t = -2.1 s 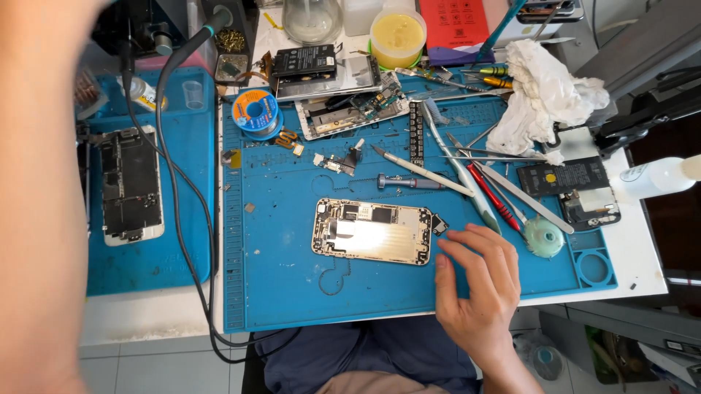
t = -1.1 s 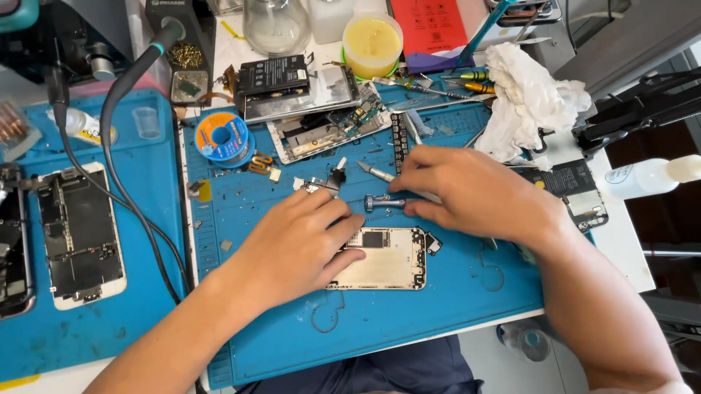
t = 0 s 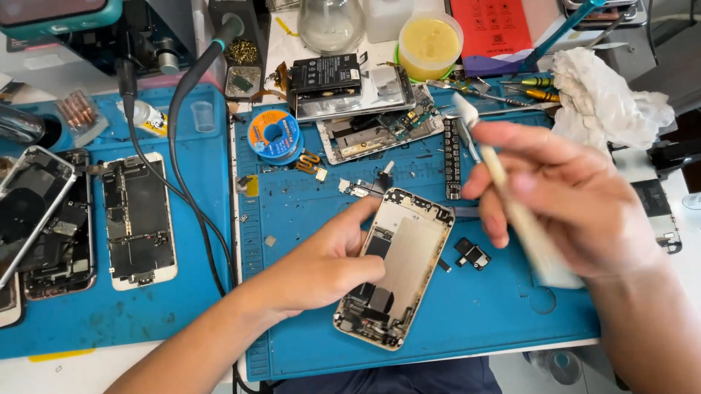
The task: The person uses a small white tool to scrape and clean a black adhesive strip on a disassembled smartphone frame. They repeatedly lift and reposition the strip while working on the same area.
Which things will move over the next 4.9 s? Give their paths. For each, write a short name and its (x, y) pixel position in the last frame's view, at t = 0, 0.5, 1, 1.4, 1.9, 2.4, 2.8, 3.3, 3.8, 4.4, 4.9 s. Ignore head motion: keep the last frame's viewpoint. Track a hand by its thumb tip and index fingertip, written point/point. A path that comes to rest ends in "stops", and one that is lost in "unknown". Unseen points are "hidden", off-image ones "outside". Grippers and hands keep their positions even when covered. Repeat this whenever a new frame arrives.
opened gold smartphone frame: (394, 269) (390, 255) (348, 218) (363, 233) (318, 202) (315, 204) (366, 304) (381, 294) stops
white-handled craft knife: (519, 213) (546, 106) (464, 133) stops
black flex strip with white end: (369, 184) (369, 184) (369, 184) (369, 184) (369, 184) (371, 196) (413, 184) (413, 226) (409, 243) stops
left hand: (384, 265)/(412, 212) (391, 230)/(407, 216) (334, 166)/(353, 161) (358, 186)/(372, 197) (304, 163)/(319, 150) (313, 168)/(323, 150) (397, 284)/(402, 247) (401, 284)/(404, 243) (411, 257)/(406, 240) (404, 249)/(401, 241) (406, 255)/(404, 245)
right hand: (521, 185)/(476, 132) (510, 171)/(484, 154) (471, 174)/(485, 152) (473, 270)/(466, 247) (441, 201)/(434, 193) (386, 195)/(376, 186) (438, 181)/(436, 169) (444, 221)/(436, 206) (437, 227)/(424, 216) (430, 247)/(423, 234) (412, 246)/(412, 246)

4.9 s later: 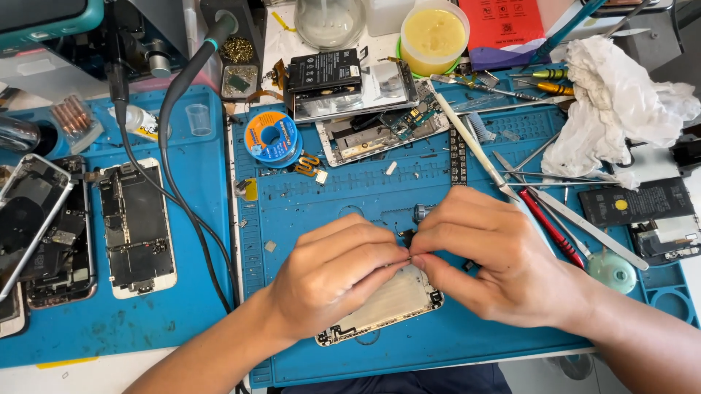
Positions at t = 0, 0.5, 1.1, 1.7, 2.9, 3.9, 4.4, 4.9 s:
white-handled craft knife: (469, 137) (469, 137) (469, 137) (593, 81) (555, 247) (543, 234) (538, 233) (536, 227)
black flex strip with white end: (407, 247) (416, 249) (402, 235) (402, 247) (400, 277) (408, 281) (401, 279) (395, 270)
left hand: (407, 264)/(404, 254) (408, 262)/(407, 255) (397, 248)/(392, 252) (403, 260)/(406, 247) (411, 290)/(412, 280) (408, 278)/(415, 282) (392, 267)/(410, 277) (393, 264)/(411, 272)
right hand: (413, 256)/(413, 255) (436, 231)/(444, 257) (499, 136)/(508, 128) (537, 145)/(517, 122) (440, 292)/(451, 284) (438, 287)/(450, 279) (430, 283)/(444, 273) (432, 276)/(445, 267)

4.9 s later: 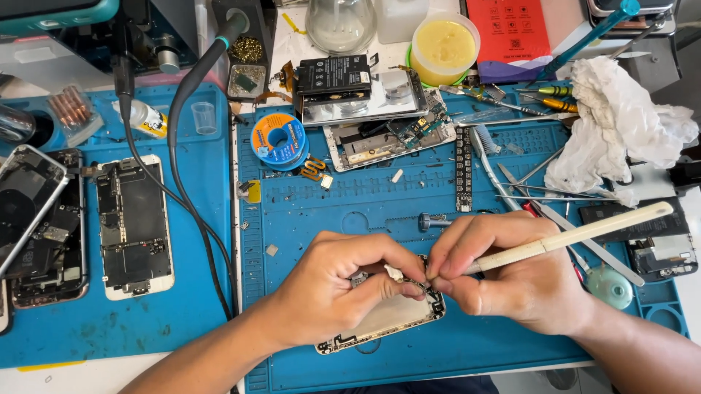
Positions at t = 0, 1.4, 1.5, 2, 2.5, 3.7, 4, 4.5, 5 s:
white-handled craft knife: (553, 243) (573, 236) (590, 241) (579, 250) (573, 248) (562, 244) (565, 241) (564, 246) (559, 247)
left hand: (402, 273)/(420, 283) (408, 272)/(422, 279) (408, 273)/(422, 280) (416, 285)/(429, 282) (414, 284)/(427, 283) (411, 274)/(422, 272) stops
right hand: (441, 287)/(455, 279) (452, 282)/(467, 276) (459, 282)/(475, 272) (449, 298)/(462, 288) (447, 297)/(461, 287) (442, 289)/(454, 276) stops

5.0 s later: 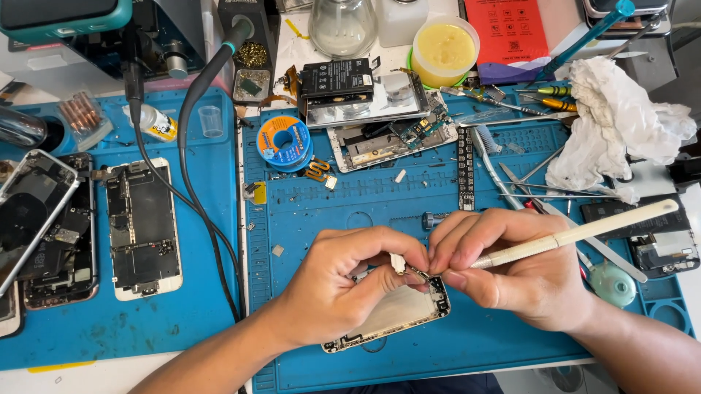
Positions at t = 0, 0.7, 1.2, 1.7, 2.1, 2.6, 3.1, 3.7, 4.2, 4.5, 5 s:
white-handled craft knife: (561, 240) (563, 249) (565, 249) (559, 240) (558, 241) (556, 252) (561, 244) (558, 236) (549, 225) (554, 238) (552, 230)
left hand: (416, 269)/(424, 266) (411, 267)/(424, 267) (412, 267)/(421, 264) (414, 268)/(421, 264) (412, 266)/(421, 263) (399, 257)/(417, 257) (401, 257)/(417, 256) (400, 256)/(417, 255) (401, 257)/(419, 257) (404, 256)/(418, 253) (406, 255)/(418, 254)
right hand: (448, 279)/(460, 267) (445, 285)/(451, 272) (445, 280)/(453, 267) (446, 279)/(454, 267) (447, 278)/(455, 266) (437, 272)/(443, 266) (442, 271)/(448, 264) stops

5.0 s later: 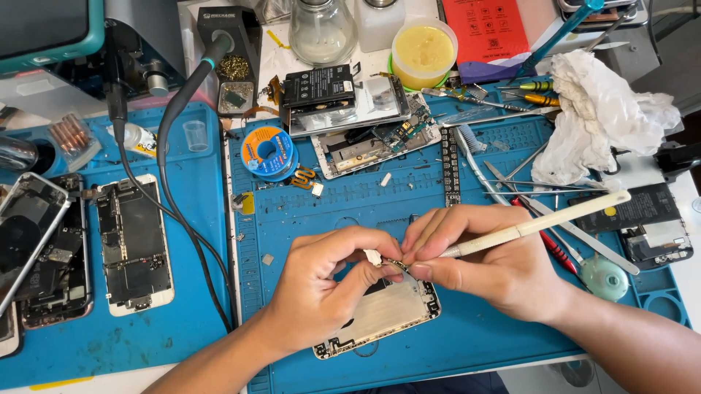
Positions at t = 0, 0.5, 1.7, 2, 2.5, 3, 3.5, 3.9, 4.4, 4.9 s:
white-handled craft knife: (524, 229) (529, 249) (525, 211) (536, 282) (508, 309) (488, 320) (507, 313) (529, 289) (541, 275) (498, 276)
black flex strip with white end: (395, 264) (394, 262) (394, 262) (399, 255) (399, 255) (401, 259) (398, 255) (395, 248) (398, 252) (410, 254)
right hand: (416, 272)/(426, 263) (411, 281)/(418, 271) (450, 262)/(433, 252) (420, 264)/(419, 246) (421, 266)/(415, 256) (413, 270)/(418, 266) (420, 266)/(419, 261) (421, 270)/(424, 261) (455, 232)/(423, 222) (417, 272)/(462, 259)

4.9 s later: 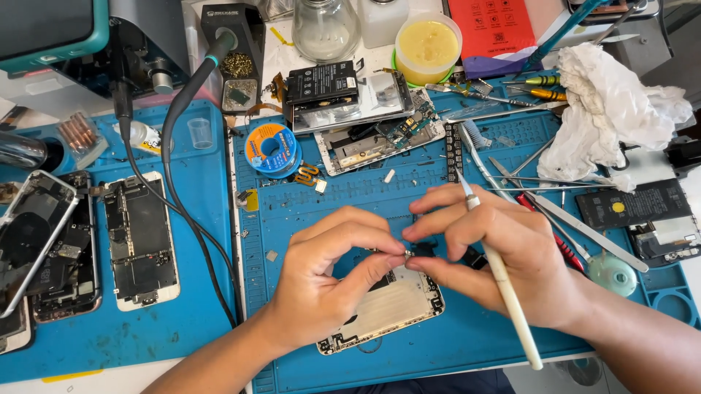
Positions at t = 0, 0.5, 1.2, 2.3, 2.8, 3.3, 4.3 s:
white-handled craft knife: (501, 274) (490, 288) (483, 299) (497, 261) (484, 285) (481, 299) (560, 272)
black flex strip with white end: (412, 252) (411, 252) hidden (400, 243) (404, 247) (395, 256) (393, 231)
left hand: (397, 253)/(400, 250) (405, 253)/(403, 251) (385, 261)/(396, 254) (382, 250)/(386, 232) (385, 244)/(390, 250) (364, 266)/(382, 262) (382, 251)/(383, 203)
right hand: (419, 270)/(464, 256) (415, 264)/(456, 273) (408, 275)/(446, 279) (424, 247)/(454, 250) (429, 255)/(439, 265) (411, 264)/(439, 278) (494, 225)/(482, 225)

